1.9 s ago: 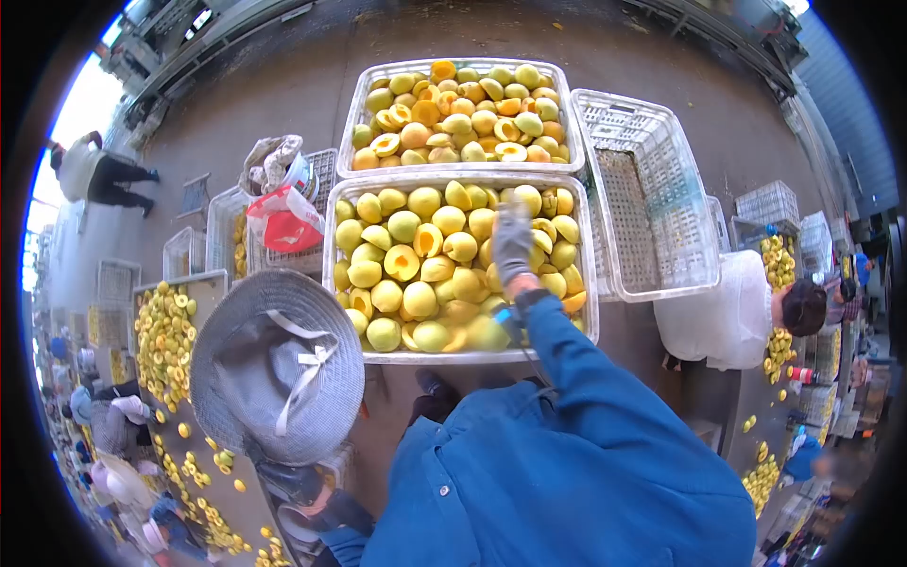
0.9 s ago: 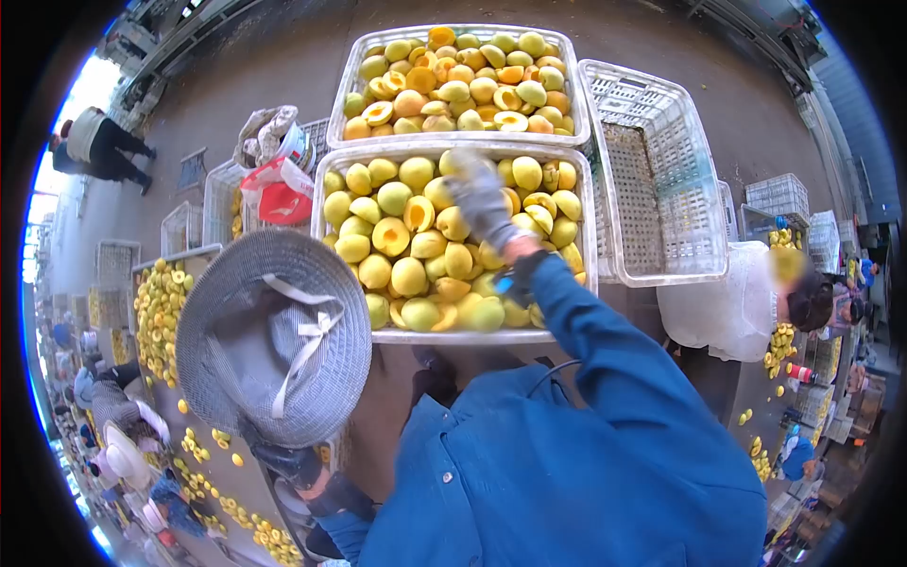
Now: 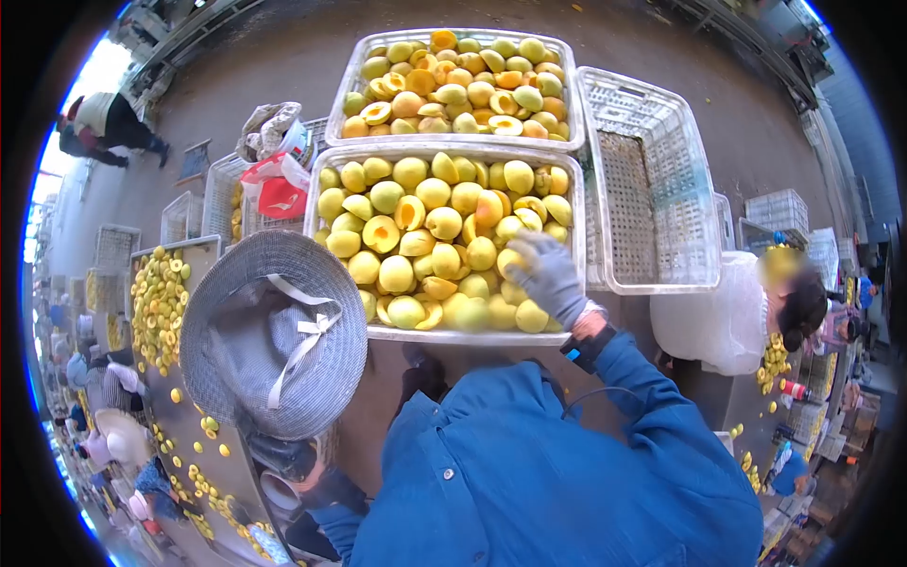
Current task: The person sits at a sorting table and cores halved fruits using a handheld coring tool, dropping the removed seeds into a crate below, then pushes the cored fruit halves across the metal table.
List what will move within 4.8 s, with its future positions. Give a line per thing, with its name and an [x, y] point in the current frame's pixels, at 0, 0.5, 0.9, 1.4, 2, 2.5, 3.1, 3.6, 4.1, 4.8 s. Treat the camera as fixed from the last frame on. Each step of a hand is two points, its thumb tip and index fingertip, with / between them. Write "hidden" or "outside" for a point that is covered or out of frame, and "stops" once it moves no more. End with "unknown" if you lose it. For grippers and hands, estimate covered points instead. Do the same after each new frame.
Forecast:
gray sun hat: [264, 326] [265, 326] [379, 213] [379, 213] [379, 213] hidden hidden hidden hidden hidden
right hand: [511, 263]/[514, 235] [510, 191]/[522, 169] [521, 216]/[522, 197] [361, 253]/[345, 238] [93, 409]/[72, 387] [60, 280]/[50, 253] unknown

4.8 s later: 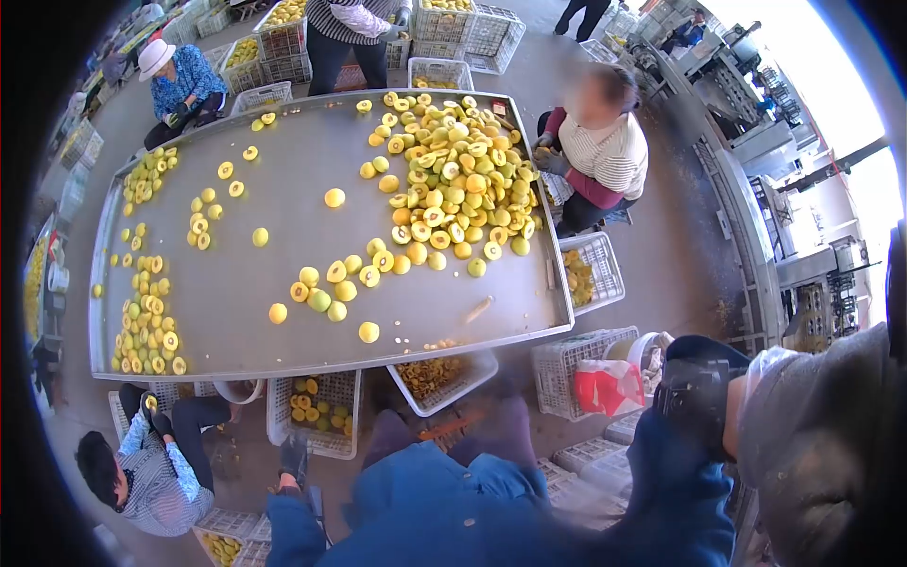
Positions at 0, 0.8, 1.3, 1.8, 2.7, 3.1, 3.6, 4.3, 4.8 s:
left hand: [303, 436]/[307, 437] [399, 400]/[396, 388] [396, 385]/[395, 371] [398, 385]/[395, 381] [378, 350]/[375, 346] stops
right hand: [775, 268]/[792, 242] [523, 382]/[516, 374] [518, 372]/[510, 364] [504, 376]/[502, 370] unknown

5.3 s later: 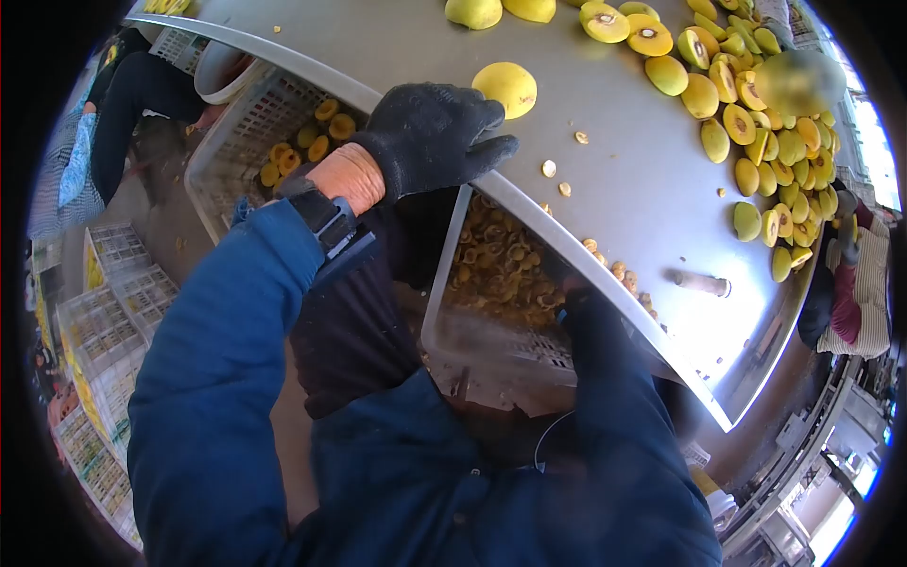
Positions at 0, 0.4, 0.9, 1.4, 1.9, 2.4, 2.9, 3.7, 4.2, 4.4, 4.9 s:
white crate of peach pits: hidden [538, 280] [552, 324] stops
left hand: [495, 146]/[485, 121] [500, 142]/[482, 127] [274, 316]/[300, 264] [237, 365]/[248, 337] [222, 363]/[236, 334] [290, 262]/[291, 232] [330, 250]/[322, 235] [719, 154]/[742, 118] [763, 139]/[762, 113] [745, 145]/[741, 123] [768, 150]/[768, 131]

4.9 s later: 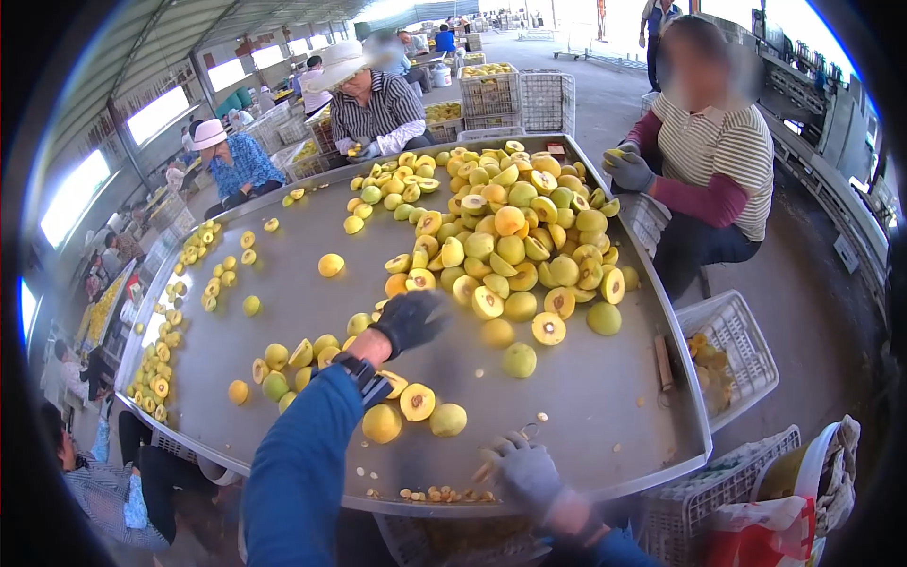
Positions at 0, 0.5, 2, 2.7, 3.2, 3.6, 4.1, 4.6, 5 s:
wooden-handled coring tool: [507, 451] [503, 454] [501, 474] [517, 483] [520, 472] [520, 472] [520, 472] hidden hidden
yellow peach half: hidden hidden [460, 443] [460, 443] [460, 443] [425, 440] [408, 438] [392, 435] [392, 435]
yellow peach half: hidden hidden [465, 396] [465, 396] [465, 396] [440, 399] [420, 402] [400, 405] [400, 405]
left hand: [448, 325]/[445, 307] [507, 282]/[490, 255] [417, 417]/[417, 379] [366, 466]/[370, 431] [372, 496]/[370, 479] [373, 497]/[371, 476] [352, 484]/[347, 461] [361, 486]/[356, 457] [357, 479]/[347, 448]
right hand: [493, 476]/[488, 457] [492, 477]/[489, 460] [504, 473]/[499, 464] [519, 449]/[518, 441] [509, 419]/[506, 399] [425, 425]/[437, 388] [379, 431]/[389, 395] [404, 405]/[411, 388] [388, 316]/[385, 296]

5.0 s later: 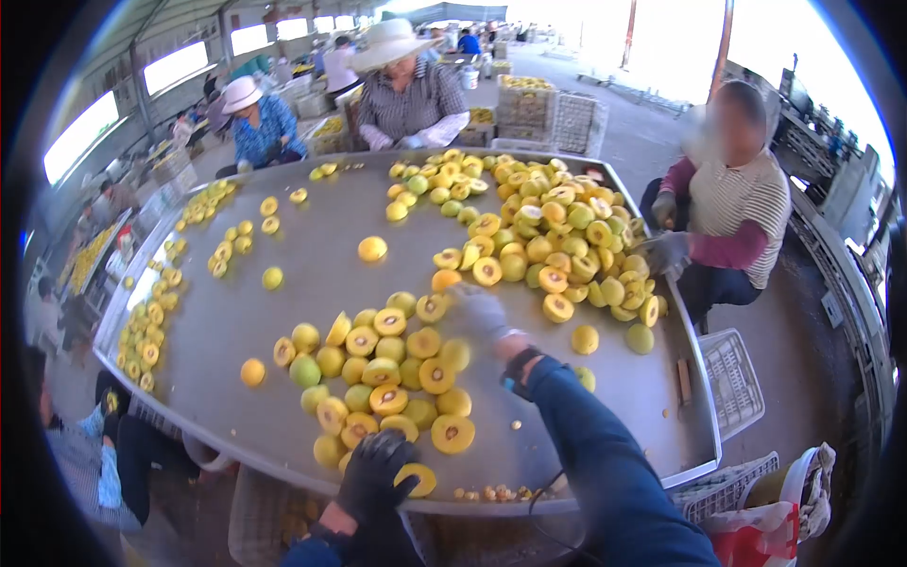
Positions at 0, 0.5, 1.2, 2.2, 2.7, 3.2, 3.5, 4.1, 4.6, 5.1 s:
wooden-handled coring tool: hidden hidden [585, 478] outside [570, 562] [585, 545] [571, 542] outside outside outside
orange-skinned peach half: [446, 281] [467, 334] [502, 426] [502, 426] [502, 426] [510, 423] [498, 490] [485, 564] [482, 566] outside
left hand: [415, 479]/[410, 446] [415, 478]/[408, 446] [437, 465]/[429, 439] outside/[514, 563] [516, 478]/[518, 453] [506, 436]/[529, 409] [503, 487]/[504, 456] [448, 546]/[495, 535] outside/[461, 562] [465, 559]/[495, 555]
right hand: [451, 311]/[449, 291] [455, 328]/[453, 310] [590, 476]/[585, 466] outside/[529, 556] outside/[557, 559] [577, 560]/[577, 537] [557, 560]/[566, 536] outside outside outside

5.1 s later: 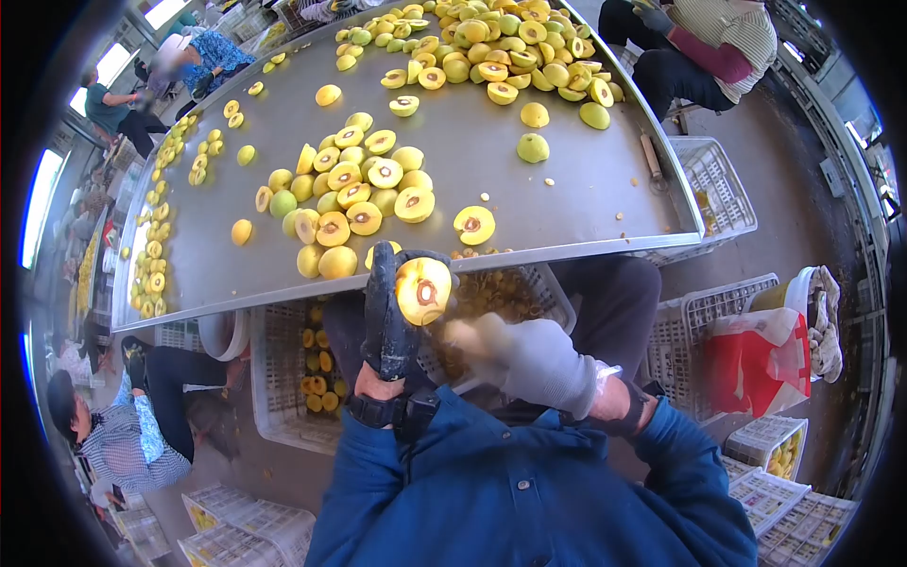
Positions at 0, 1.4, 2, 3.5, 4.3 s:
wooden-handled coring tool: [453, 335] [447, 325] [443, 329] [468, 239] [460, 304]
orange-skinned peach half: [422, 291] [437, 301] [435, 293] [457, 275] [441, 285]
left hand: [400, 268]/[441, 280] [405, 276]/[435, 265] [386, 267]/[437, 258] [479, 272]/[463, 236] [382, 262]/[440, 241]
right hand: [472, 357]/[487, 339] [449, 355]/[459, 338] [444, 352]/[444, 340] [464, 274]/[479, 247] [470, 327]/[480, 317]

